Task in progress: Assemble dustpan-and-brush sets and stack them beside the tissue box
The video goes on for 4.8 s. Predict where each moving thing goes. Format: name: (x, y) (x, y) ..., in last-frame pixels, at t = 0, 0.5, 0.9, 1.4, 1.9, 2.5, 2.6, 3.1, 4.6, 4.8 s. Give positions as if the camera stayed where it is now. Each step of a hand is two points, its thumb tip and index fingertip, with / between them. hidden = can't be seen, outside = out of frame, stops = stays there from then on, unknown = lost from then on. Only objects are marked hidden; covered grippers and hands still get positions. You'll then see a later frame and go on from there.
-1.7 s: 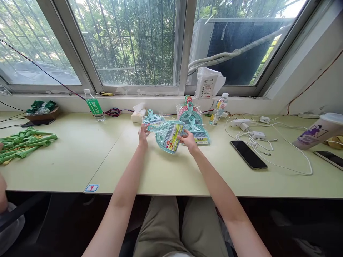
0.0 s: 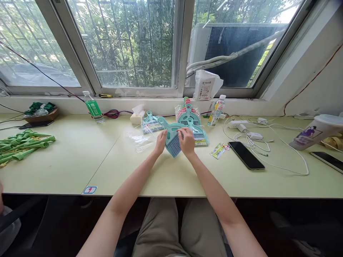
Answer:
teal plastic dustpan: (172, 134) (176, 140) (159, 132) (159, 157) (159, 158) (176, 160) (175, 159) (176, 159) (170, 133) (165, 131)
small teal hand brush: (173, 140) (177, 145) (186, 149) (210, 172) (210, 172) (177, 163) (175, 162) (174, 162) (170, 133) (165, 131)
colorful paper label card: (219, 151) (219, 151) (219, 151) (219, 151) (219, 151) (219, 151) (219, 151) (219, 151) (200, 167) (190, 178)
left hand: (167, 130)/(170, 134) (173, 132)/(175, 135) (148, 123)/(153, 127) (161, 143)/(160, 144) (162, 145)/(158, 146) (161, 143)/(154, 150) (159, 138)/(156, 144) (165, 144)/(165, 145) (166, 136)/(165, 131) (163, 134)/(162, 131)
right hand: (181, 132)/(179, 130) (176, 135)/(179, 137) (185, 138)/(188, 141) (205, 160)/(210, 162) (206, 162)/(210, 163) (173, 154)/(176, 154) (171, 153)/(174, 152) (168, 150)/(172, 151) (206, 184)/(204, 180) (199, 199)/(192, 191)

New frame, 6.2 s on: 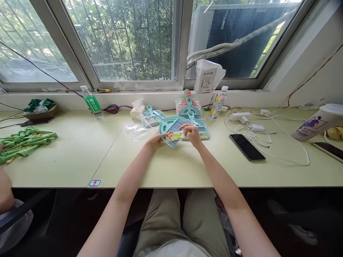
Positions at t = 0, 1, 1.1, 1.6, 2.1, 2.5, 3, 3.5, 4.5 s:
colorful paper label card: (176, 136) (177, 140) (177, 140) (176, 129) (177, 131) (178, 130) (178, 131) (176, 132) (180, 128)
clear plastic bag: (138, 131) (138, 131) (138, 131) (138, 131) (138, 131) (138, 131) (136, 131) (140, 130) (162, 112)
left hand: (170, 134)/(169, 129) (174, 140)/(175, 132) (173, 140)/(174, 132) (170, 133)/(169, 127) (171, 134)/(170, 128) (163, 125)/(165, 125) (154, 131)/(153, 128) (150, 130)/(153, 126) (161, 128)/(165, 120)
right hand: (188, 134)/(186, 138) (189, 134)/(185, 137) (190, 132)/(183, 134) (188, 123)/(190, 118) (178, 131)/(180, 124) (178, 130)/(181, 125) (178, 132)/(181, 126) (176, 133)/(179, 128) (179, 129)/(183, 124)

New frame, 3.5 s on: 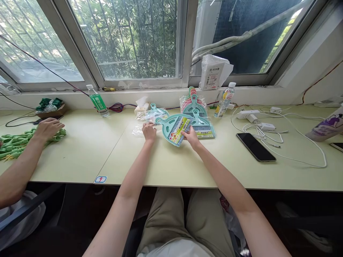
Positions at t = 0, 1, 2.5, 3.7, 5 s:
teal plastic dustpan: (175, 128) (180, 122) (180, 121) (180, 120) (175, 121)
small teal hand brush: (176, 128) (181, 123) (181, 122) (181, 121) (176, 122)
clear plastic bag: (144, 128) (166, 110) (173, 111) (178, 111) (175, 117)
left hand: (154, 128)/(157, 124) (165, 126)/(169, 118) (170, 123)/(172, 122) (179, 127)/(178, 124) (168, 122)/(178, 119)
right hand: (180, 132)/(183, 126) (184, 127)/(188, 123) (183, 127)/(187, 125) (185, 125)/(189, 123) (182, 128)/(184, 124)

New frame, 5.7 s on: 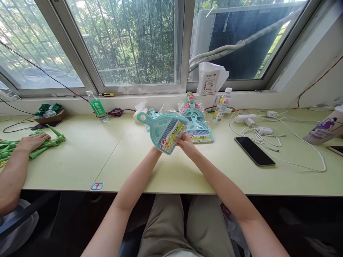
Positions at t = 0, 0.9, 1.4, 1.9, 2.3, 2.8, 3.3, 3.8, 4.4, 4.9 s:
teal plastic dustpan: (165, 130) (178, 122) (161, 136) (161, 136) (181, 122) (180, 122) (179, 122) (171, 125) (176, 127) (177, 125)
small teal hand brush: (167, 131) (180, 124) (164, 137) (164, 136) (182, 124) (181, 124) (180, 124) (173, 126) (177, 129) (178, 127)
colorful paper label card: (173, 136) (183, 129) (170, 141) (170, 141) (185, 129) (184, 129) (182, 130) (174, 130) (178, 134) (179, 133)
clear plastic bag: (166, 129) (178, 124) (163, 136) (163, 136) (182, 124) (180, 125) (179, 125) (172, 129) (177, 129) (178, 127)
left hand: (167, 126)/(180, 127) (157, 122)/(170, 119) unknown
right hand: (174, 138)/(173, 135) (183, 131)/(185, 129) (172, 142)/(170, 138) (171, 142)/(169, 139) (184, 131)/(186, 128) (184, 132)/(186, 128) (187, 130)/(184, 131) (192, 129)/(188, 124) (192, 126)/(190, 127) (191, 129)/(192, 123)

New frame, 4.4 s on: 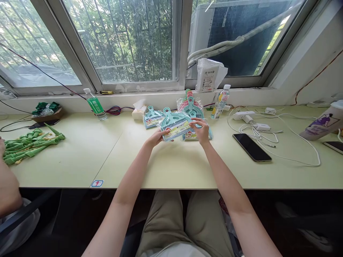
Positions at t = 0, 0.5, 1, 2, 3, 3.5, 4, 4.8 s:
teal plastic dustpan: (175, 124) (176, 122) (183, 117) (198, 132) (192, 113) (191, 110) (190, 106) (191, 106)
small teal hand brush: (175, 126) (177, 124) (183, 118) (198, 135) (192, 116) (191, 112) (190, 108) (191, 108)
colorful paper label card: (177, 131) (178, 130) (183, 124) (199, 141) (192, 122) (191, 119) (189, 114) (191, 114)
clear plastic bag: (175, 126) (176, 124) (183, 118) (198, 134) (192, 115) (190, 111) (190, 107) (190, 107)
left hand: (171, 131)/(171, 128) (172, 131)/(172, 126) (175, 130)/(174, 122) (190, 141)/(187, 140) (182, 123)/(179, 117) (185, 115)/(181, 111) (184, 112)/(179, 108) (183, 109)/(179, 106)
right hand: (190, 123)/(189, 124) (189, 126)/(191, 120) (196, 123)/(197, 120) (211, 143)/(213, 141) (202, 121)/(205, 113) (200, 118)/(203, 111) (198, 112)/(201, 111) (202, 108)/(203, 109)

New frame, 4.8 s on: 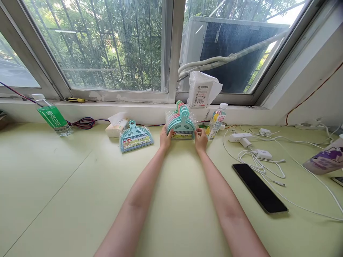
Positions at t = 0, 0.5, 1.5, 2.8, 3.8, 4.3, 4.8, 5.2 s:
teal plastic dustpan: (182, 125) (182, 127) (182, 126) (151, 174) (157, 162) (153, 159) (155, 155) (162, 159)
small teal hand brush: (182, 128) (182, 130) (182, 129) (151, 177) (158, 164) (154, 161) (157, 157) (164, 160)
colorful paper label card: (182, 135) (181, 137) (182, 137) (154, 184) (158, 172) (156, 170) (161, 164) (169, 166)
clear plastic bag: (181, 126) (181, 128) (182, 128) (152, 175) (158, 164) (154, 161) (157, 159) (164, 162)

